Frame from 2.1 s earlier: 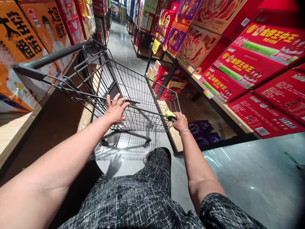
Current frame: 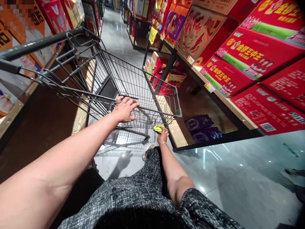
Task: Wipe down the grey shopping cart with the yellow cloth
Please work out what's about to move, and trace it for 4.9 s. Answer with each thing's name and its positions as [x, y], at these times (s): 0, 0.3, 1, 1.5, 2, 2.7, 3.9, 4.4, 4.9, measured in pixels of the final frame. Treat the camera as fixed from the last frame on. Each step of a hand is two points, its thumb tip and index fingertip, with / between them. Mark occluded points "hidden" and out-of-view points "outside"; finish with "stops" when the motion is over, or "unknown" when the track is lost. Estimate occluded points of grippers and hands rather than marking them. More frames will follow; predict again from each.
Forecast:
grey wire shopping cart: [119, 92] [120, 93] [130, 90] [129, 84] [118, 83] [115, 86] [109, 91] stops
yellow cloth: [159, 128] [155, 113] [174, 113] [147, 110] [135, 132] [134, 123] [142, 115] [115, 141] [122, 133]
left hand: [136, 118]/[139, 105] [136, 117]/[139, 105] [143, 112]/[147, 103] [130, 106]/[132, 96] [122, 110]/[132, 102] [113, 113]/[120, 106] [105, 121]/[110, 125] [96, 120]/[101, 128] [101, 123]/[98, 129]
right hand: [160, 134]/[159, 127] [162, 123]/[156, 112] [179, 120]/[175, 112] [154, 121]/[150, 108] [138, 134]/[133, 131] [138, 130]/[134, 122] [145, 126]/[142, 114] [118, 146]/[111, 147] [125, 135]/[119, 133]

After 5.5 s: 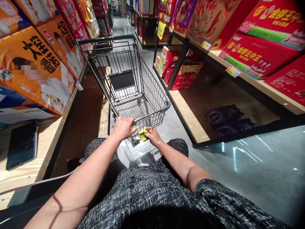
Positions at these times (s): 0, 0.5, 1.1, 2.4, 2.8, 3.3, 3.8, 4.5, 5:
grey wire shopping cart: [129, 89] [128, 88] [127, 88] [135, 84] [135, 85] [131, 86] [126, 86] [126, 88] [132, 89]
yellow cloth: [144, 134] [147, 115] [160, 109] [143, 132] [143, 116] [150, 119] [138, 108] [139, 104] [137, 115]
left hand: [137, 127]/[133, 123] [139, 126]/[132, 125] [135, 127]/[129, 125] [124, 115]/[127, 108] [118, 113]/[119, 110] [108, 115]/[110, 113] [131, 126]/[129, 110] [128, 120]/[130, 121] [123, 116]/[125, 121]
right hand: [148, 134]/[143, 134] [148, 116]/[145, 112] [166, 111]/[156, 106] [145, 133]/[140, 131] [147, 120]/[141, 116] [156, 123]/[150, 115] [143, 107]/[137, 104] [142, 101]/[140, 102] [140, 122]/[138, 113]

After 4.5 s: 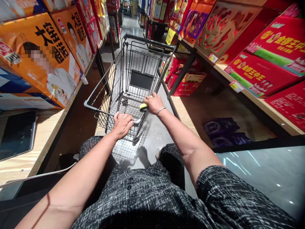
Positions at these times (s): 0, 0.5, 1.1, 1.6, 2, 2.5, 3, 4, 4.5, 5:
grey wire shopping cart: [134, 89] [140, 91] [152, 92] [155, 95] [157, 97] [155, 97] [154, 101] [152, 102] stops
yellow cloth: [143, 107] [140, 117] [141, 124] [136, 135] [129, 121] [176, 98] [131, 115] [141, 113] [134, 127] [165, 111]
left hand: [132, 121]/[134, 123] [128, 117]/[129, 122] [127, 116]/[127, 118] [123, 114]/[126, 106] [123, 114]/[126, 106] [118, 112]/[119, 103] [126, 113]/[126, 107] [118, 111]/[120, 113] [121, 113]/[123, 112] [125, 116]/[123, 112]
right hand: [147, 103]/[145, 105] [142, 124]/[141, 115] [145, 124]/[143, 119] [142, 137]/[136, 134] [136, 121]/[129, 116] [181, 100]/[177, 95] [127, 129]/[124, 117] [144, 118]/[139, 115] [136, 132]/[132, 132] [168, 118]/[164, 110]

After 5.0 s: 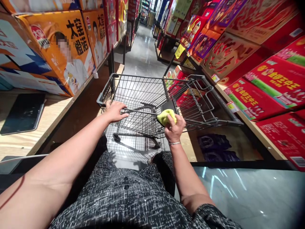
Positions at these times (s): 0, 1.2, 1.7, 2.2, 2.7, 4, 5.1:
yellow cloth: [166, 117] [150, 114] [136, 131] [165, 123] hidden [177, 126] [150, 137]
left hand: [129, 115]/[127, 110] [137, 118]/[144, 111] [131, 117]/[139, 111] [133, 113]/[134, 109] [141, 115]/[142, 110] [138, 107]/[138, 110] [153, 116]/[151, 115]
right hand: [168, 124]/[166, 115] [154, 121]/[153, 111] [134, 135]/[134, 133] [168, 128]/[164, 122] unknown

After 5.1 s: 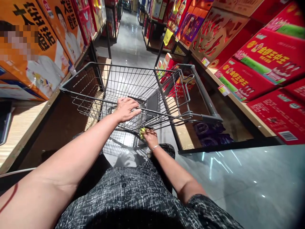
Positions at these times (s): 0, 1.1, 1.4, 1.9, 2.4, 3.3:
grey wire shopping cart: [138, 100] [139, 99] [141, 97] [134, 93] [132, 88] [140, 90]
yellow cloth: [143, 132] [199, 112] [190, 111] [164, 106] [151, 83] [146, 66]
left hand: [141, 110]/[139, 109] [147, 114]/[144, 110] [141, 100]/[140, 103] [143, 93]/[153, 89] [143, 92]/[143, 89] [149, 67]/[144, 56]
right hand: [149, 135]/[145, 132] [202, 111]/[205, 110] [192, 116]/[194, 110] [172, 106]/[171, 96] [157, 79]/[155, 66] [147, 74]/[151, 67]

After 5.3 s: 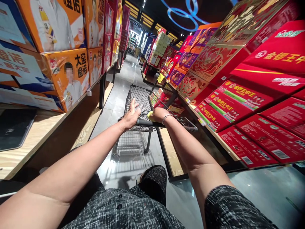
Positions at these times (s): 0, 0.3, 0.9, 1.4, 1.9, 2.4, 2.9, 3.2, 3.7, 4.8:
grey wire shopping cart: [142, 113] [147, 111] [155, 114] [152, 113] [146, 114] [148, 113] [144, 112] [145, 111] [148, 114] [142, 120]
yellow cloth: [151, 115] [167, 118] [195, 124] [154, 120] [181, 125] [167, 123] [160, 124] [148, 122] [150, 115] [138, 113]
left hand: [140, 109]/[134, 97] [138, 110]/[137, 101] [148, 119]/[152, 113] [146, 126]/[145, 118] [134, 115]/[133, 110] [163, 140]/[164, 132] [146, 125]/[147, 128] [132, 114]/[130, 120] [140, 117]/[139, 109] [126, 107]/[120, 95]

